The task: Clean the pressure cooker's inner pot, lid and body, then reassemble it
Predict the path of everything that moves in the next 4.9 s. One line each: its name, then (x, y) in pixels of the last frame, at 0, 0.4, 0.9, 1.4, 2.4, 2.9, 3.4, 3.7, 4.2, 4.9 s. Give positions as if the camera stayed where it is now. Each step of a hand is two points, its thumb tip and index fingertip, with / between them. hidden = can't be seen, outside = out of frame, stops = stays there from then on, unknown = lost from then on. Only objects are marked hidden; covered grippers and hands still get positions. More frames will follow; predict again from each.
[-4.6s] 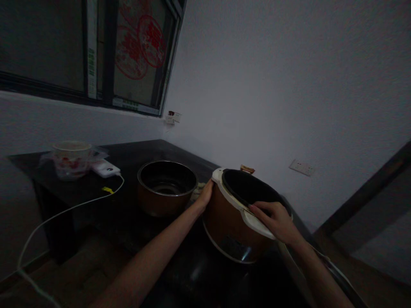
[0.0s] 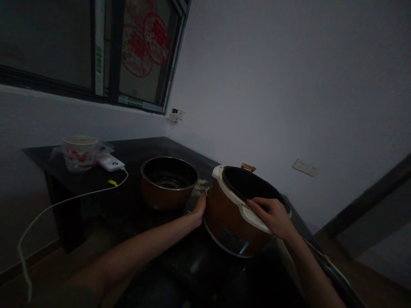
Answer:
brown and white pressure cooker body: (244, 211) (244, 210) (244, 210) (245, 210) (246, 211) (244, 211) (241, 205) (240, 203) stops
black cleaning cloth with white edge: (200, 198) (217, 220) (201, 193) (214, 220) (206, 205) (218, 209) (212, 187) (211, 179) (223, 205) (222, 202)
left hand: (208, 192)/(215, 191) (222, 227)/(216, 210) (210, 188)/(216, 188) (226, 233)/(217, 216) (214, 208)/(208, 198) (231, 226)/(224, 197) (220, 198)/(215, 179) (217, 185)/(214, 173) (231, 212)/(220, 195) (231, 206)/(220, 190)
right hand: (247, 200)/(248, 211) (247, 200)/(248, 211) (247, 200)/(248, 211) (248, 200)/(249, 212) (248, 199)/(247, 210) (244, 194)/(243, 203) (231, 179)/(232, 186) (227, 173)/(228, 179) (261, 171)/(259, 170) unknown

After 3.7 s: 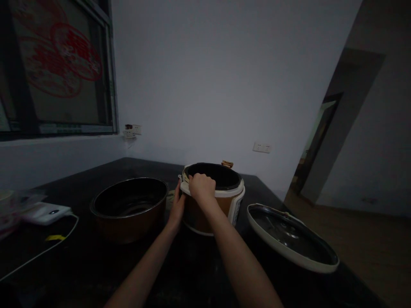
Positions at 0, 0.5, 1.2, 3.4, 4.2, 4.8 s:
brown and white pressure cooker body: (213, 199) (212, 199) (211, 199) (210, 193) stops
black cleaning cloth with white edge: (179, 187) (196, 208) (195, 205) hidden (181, 188) (252, 261)
left hand: (186, 191)/(181, 180) (204, 212)/(192, 199) (204, 206)/(191, 195) unknown
right hand: (191, 176)/(195, 182) (221, 164)/(220, 163) unknown

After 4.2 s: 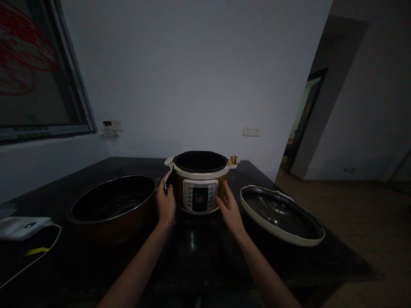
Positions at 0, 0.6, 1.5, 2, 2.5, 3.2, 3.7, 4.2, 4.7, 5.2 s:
brown inner pot with black lining: (114, 209) (114, 209) (114, 209) (114, 209) (114, 209) (120, 208) (108, 147) (193, 125) (203, 144) (202, 153)
black cleaning cloth with white edge: (167, 182) (244, 241) (262, 253) hidden hidden hidden hidden hidden hidden hidden
left hand: (172, 184)/(170, 174) (241, 267)/(246, 240) (257, 278)/(269, 264) (150, 239)/(169, 237) unknown
right hand: (216, 197)/(223, 182) (244, 234)/(242, 221) (271, 260)/(266, 244) unknown

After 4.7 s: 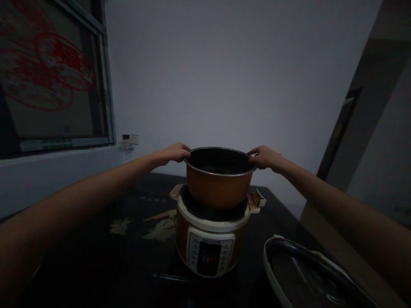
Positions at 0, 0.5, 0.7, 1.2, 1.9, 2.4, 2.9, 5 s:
brown inner pot with black lining: (219, 176) (216, 186) (216, 190) (215, 196) (214, 198) (214, 198) (212, 198) (209, 201)
white and brown pressure cooker lid: (311, 278) (311, 278) (311, 278) (311, 278) (311, 278) (311, 278) (311, 278) (345, 302)
left hand: (190, 158)/(194, 158) (188, 169)/(193, 168) (187, 174)/(191, 173) (188, 185)/(190, 183) (187, 189)/(191, 188) (186, 190)/(191, 188) (184, 190)/(189, 188) outside
right hand: (250, 163)/(245, 158) (246, 174)/(241, 169) (244, 180)/(241, 174) (244, 191)/(240, 183) (243, 195)/(241, 191) (242, 195)/(240, 189) (239, 194)/(237, 189) unknown

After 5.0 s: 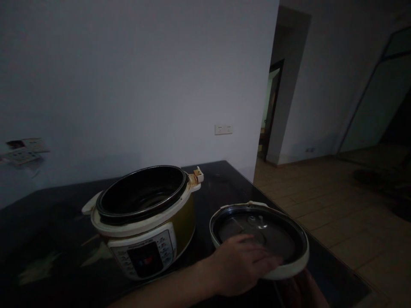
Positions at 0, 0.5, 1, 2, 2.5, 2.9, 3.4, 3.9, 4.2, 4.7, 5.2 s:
white and brown pressure cooker lid: (259, 240) (258, 229) (265, 216) (101, 146) (144, 166) (150, 179) (156, 187) (157, 189) (157, 190) (157, 193) (153, 194)
left hand: (264, 275)/(281, 262) (265, 259)/(279, 242) (262, 245)/(268, 210) outside (50, 184)/(75, 176) (76, 187)/(95, 178) (87, 186)/(101, 177) (89, 186)/(104, 179) (92, 187)/(105, 179) (94, 187)/(104, 178) (94, 187)/(109, 181)

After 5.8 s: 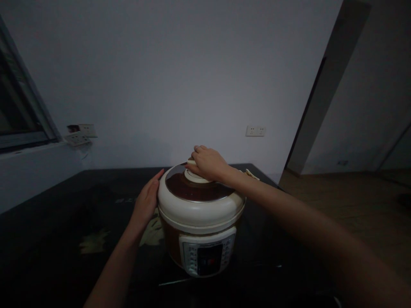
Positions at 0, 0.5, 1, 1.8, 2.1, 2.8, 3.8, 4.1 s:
brown and white pressure cooker body: (200, 240) (200, 240) (200, 240) (200, 240) (200, 240) (211, 243) (245, 235) (259, 232)
white and brown pressure cooker lid: (201, 192) (202, 192) (203, 192) (201, 191) (201, 190) (201, 189) (234, 184) (253, 185)
right hand: (185, 165)/(193, 161) (185, 167)/(193, 162) (185, 168)/(192, 163) (189, 167)/(185, 160) (234, 144)/(231, 132) (247, 178)/(242, 176) (274, 174)/(276, 174) (289, 180)/(292, 177)

